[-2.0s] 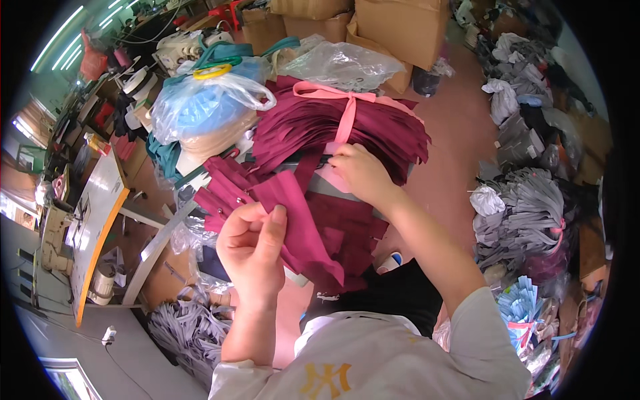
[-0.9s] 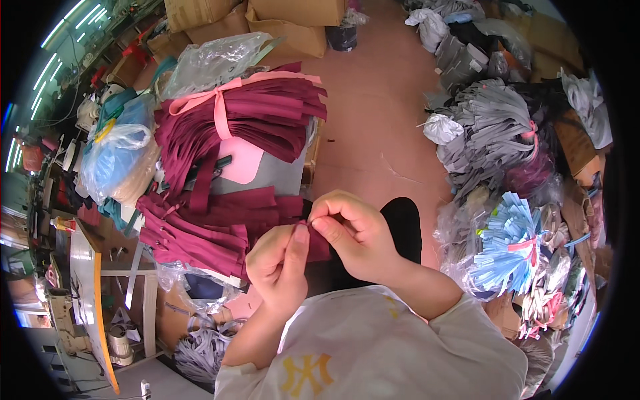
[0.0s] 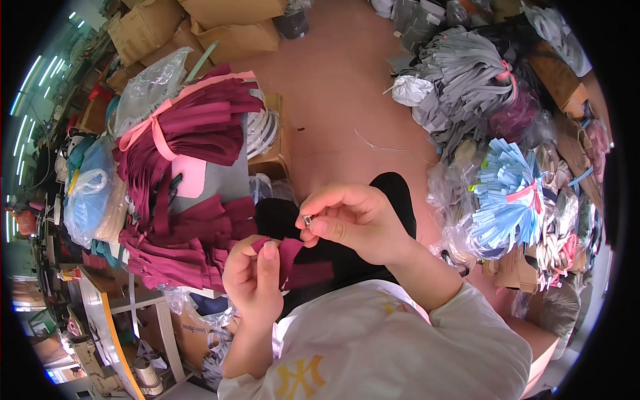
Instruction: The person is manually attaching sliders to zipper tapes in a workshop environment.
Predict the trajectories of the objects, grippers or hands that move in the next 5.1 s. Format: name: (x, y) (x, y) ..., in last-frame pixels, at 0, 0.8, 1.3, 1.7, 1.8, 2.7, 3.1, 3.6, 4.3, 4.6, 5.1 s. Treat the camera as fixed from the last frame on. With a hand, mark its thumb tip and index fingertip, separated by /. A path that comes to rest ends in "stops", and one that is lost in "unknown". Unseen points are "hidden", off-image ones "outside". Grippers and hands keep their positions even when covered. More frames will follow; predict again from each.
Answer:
maroon zipper tape: (300, 266) (298, 274) (295, 272) (298, 272) (298, 272) (276, 249) (274, 258) stops
metal slider with maroon pull: (307, 221) (301, 231) (300, 234) (286, 251) (285, 251) (262, 240) (258, 248) (256, 254) (261, 254) (266, 265) (282, 282)
left hand: (266, 245)/(270, 243) (282, 268)/(284, 262) (277, 266)/(281, 258) (281, 265)/(283, 260) (283, 266)/(283, 260) (262, 255)/(260, 245) (262, 257)/(258, 242) (252, 263)/(259, 251) (259, 261)/(261, 252) (274, 266)/(262, 256) (287, 276)/(270, 267)
right hand: (316, 224)/(299, 212) (310, 233)/(289, 221) (308, 232)/(294, 226) (295, 249)/(286, 246) (296, 250)/(286, 247) (289, 254)/(283, 243) (282, 255)/(277, 244) (277, 258)/(278, 253) (276, 257)/(280, 248) (279, 261)/(278, 254) (286, 274)/(282, 263)

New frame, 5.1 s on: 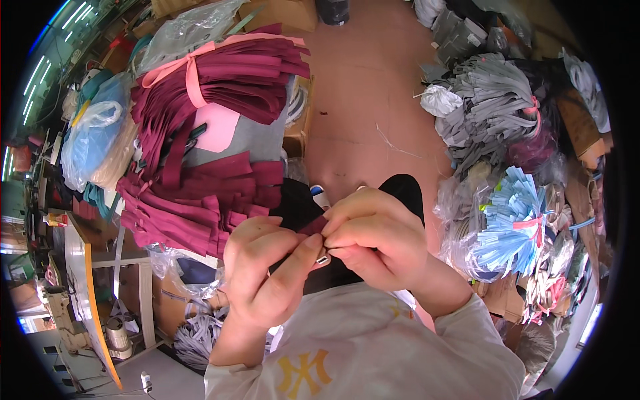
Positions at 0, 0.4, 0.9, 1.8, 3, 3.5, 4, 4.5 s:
maroon zipper tape: (314, 227) (317, 245) (321, 243) (328, 241) (314, 219) (319, 217) (314, 220) (315, 222)
metal slider with maroon pull: (322, 259) (321, 260) (322, 255) (307, 234) (317, 238) (319, 243) stops
left hand: (324, 253)/(316, 238) (324, 258)/(313, 246) (319, 255)/(313, 248) (296, 242)/(288, 216) (303, 242)/(299, 229) (313, 259)/(300, 241) (316, 259)/(309, 243) (315, 258)/(315, 253)
right hand: (330, 250)/(332, 236) (330, 252)/(330, 239) (329, 250)/(331, 238) (325, 234)/(313, 212) (331, 243)/(332, 228) (332, 246)/(335, 233) (331, 254)/(336, 232) (331, 253)/(336, 243)

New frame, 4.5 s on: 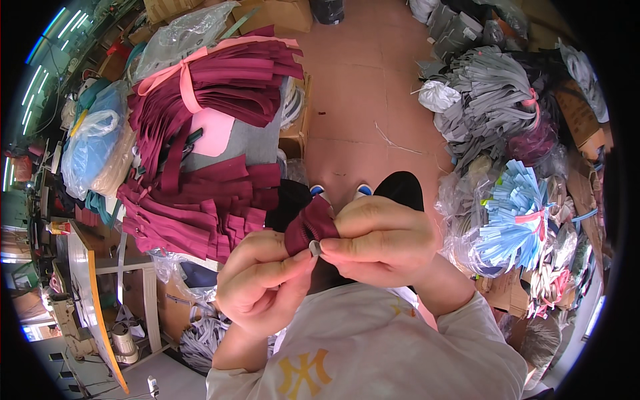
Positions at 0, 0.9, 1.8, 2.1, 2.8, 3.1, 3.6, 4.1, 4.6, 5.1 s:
maroon zipper tape: (309, 224) (313, 212) (309, 249) (310, 244) (311, 245) (307, 230) (307, 225) (291, 209) (268, 219) (130, 226)
metal slider with maroon pull: (315, 247) (315, 225) (305, 225) (302, 222) (304, 219) (307, 223) (302, 218) (307, 220) (293, 236) (104, 222)
left hand: (311, 260)/(309, 255) (310, 243)/(300, 223) (281, 230)/(288, 224) (279, 224)/(285, 219) (281, 210)/(291, 212) (262, 206)/(273, 205) (277, 202)/(290, 210) (251, 188)/(277, 185) (245, 193)/(247, 190) (85, 215)/(78, 213)
right hand: (326, 255)/(329, 245) (331, 230)/(324, 221) (318, 247)/(314, 235) (316, 241)/(322, 228) (321, 235)/(322, 226) (316, 235)/(325, 219) (317, 225)/(321, 211) (316, 220)/(317, 216) (321, 230)/(318, 222) (178, 244)/(175, 217)

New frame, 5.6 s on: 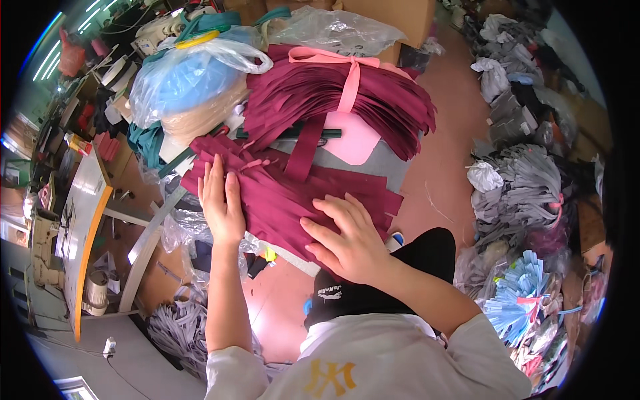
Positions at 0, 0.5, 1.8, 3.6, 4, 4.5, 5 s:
handful of zipper sliders: hidden hidden hidden hidden (349, 55) (375, 64) (350, 154)
left hand: (232, 176)/(218, 156) (230, 178)/(219, 159) (231, 191)/(217, 167) (235, 186)/(220, 164) (233, 181)/(220, 160) (229, 180)/(219, 159) (224, 173)/(212, 154)
right hand: (314, 247)/(308, 222) (358, 247)/(358, 233) (311, 59)/(306, 53) (327, 45)/(324, 45) (335, 47)/(329, 46) (366, 48)/(357, 51) (356, 143)/(348, 126)

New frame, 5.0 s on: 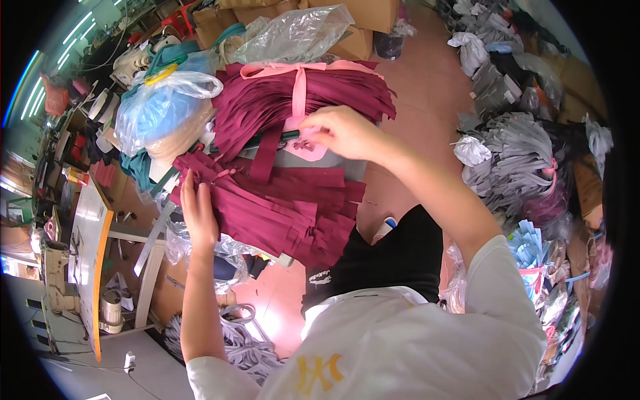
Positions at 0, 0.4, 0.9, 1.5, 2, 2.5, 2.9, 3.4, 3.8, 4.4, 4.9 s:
maroon zipper tape: hidden hidden hidden hidden hidden hidden hidden hidden hidden (176, 108) (324, 238)
maroon zipper bundle tied with pink ribbon: (298, 98) (298, 98) (296, 99) (294, 102) (291, 101) (285, 104) (282, 109) (287, 106) (289, 104) (298, 97) (298, 97)
left hand: (202, 186)/(191, 170) (203, 180)/(202, 176) (258, 191)/(261, 190) (284, 227)/(288, 223) (286, 233)/(289, 228) (278, 244)/(281, 239) (292, 239)/(283, 224) (289, 238)/(283, 227) (240, 112)/(236, 100) (110, 193)/(78, 164) (300, 249)/(287, 208)
right hand: (312, 140)/(303, 126) (323, 105)/(325, 98) (293, 84)/(301, 77) (274, 86)/(275, 83) (277, 85)/(274, 79) (247, 96)/(254, 90) (259, 28)/(256, 32) (266, 34)/(264, 44) (301, 59)/(292, 45) (268, 165)/(259, 113) (316, 292)/(324, 285)

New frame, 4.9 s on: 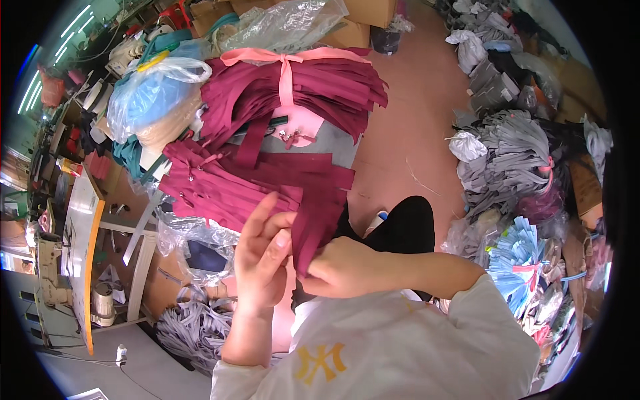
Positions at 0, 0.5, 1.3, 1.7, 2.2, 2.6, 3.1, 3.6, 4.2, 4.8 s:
maroon zipper tape: (312, 225) (281, 253) (323, 248) (378, 292) (403, 255) (378, 242) (350, 219) (436, 237) (425, 255) (420, 246)
metal slider with maroon pull: hidden (291, 138) (339, 166) (384, 226) (414, 225) (412, 236) (431, 234) (452, 231) hidden hidden
left hand: (285, 235)/(274, 193) (264, 244)/(256, 212) (306, 241)/(309, 230) (356, 253)/(370, 228) (384, 238)/(389, 226) (327, 189)/(352, 181) (237, 167)/(253, 130) (398, 237)/(396, 207) (416, 233)/(417, 228) (406, 219)/(411, 218)
right hand: (304, 282)/(313, 274) (295, 130)/(296, 124) (358, 148)/(344, 148) (377, 247)/(375, 228) (405, 230)/(405, 229) (407, 212)/(394, 219) (397, 255)/(378, 258) (438, 239)/(441, 245) (429, 241)/(434, 235) (426, 222)/(423, 216)

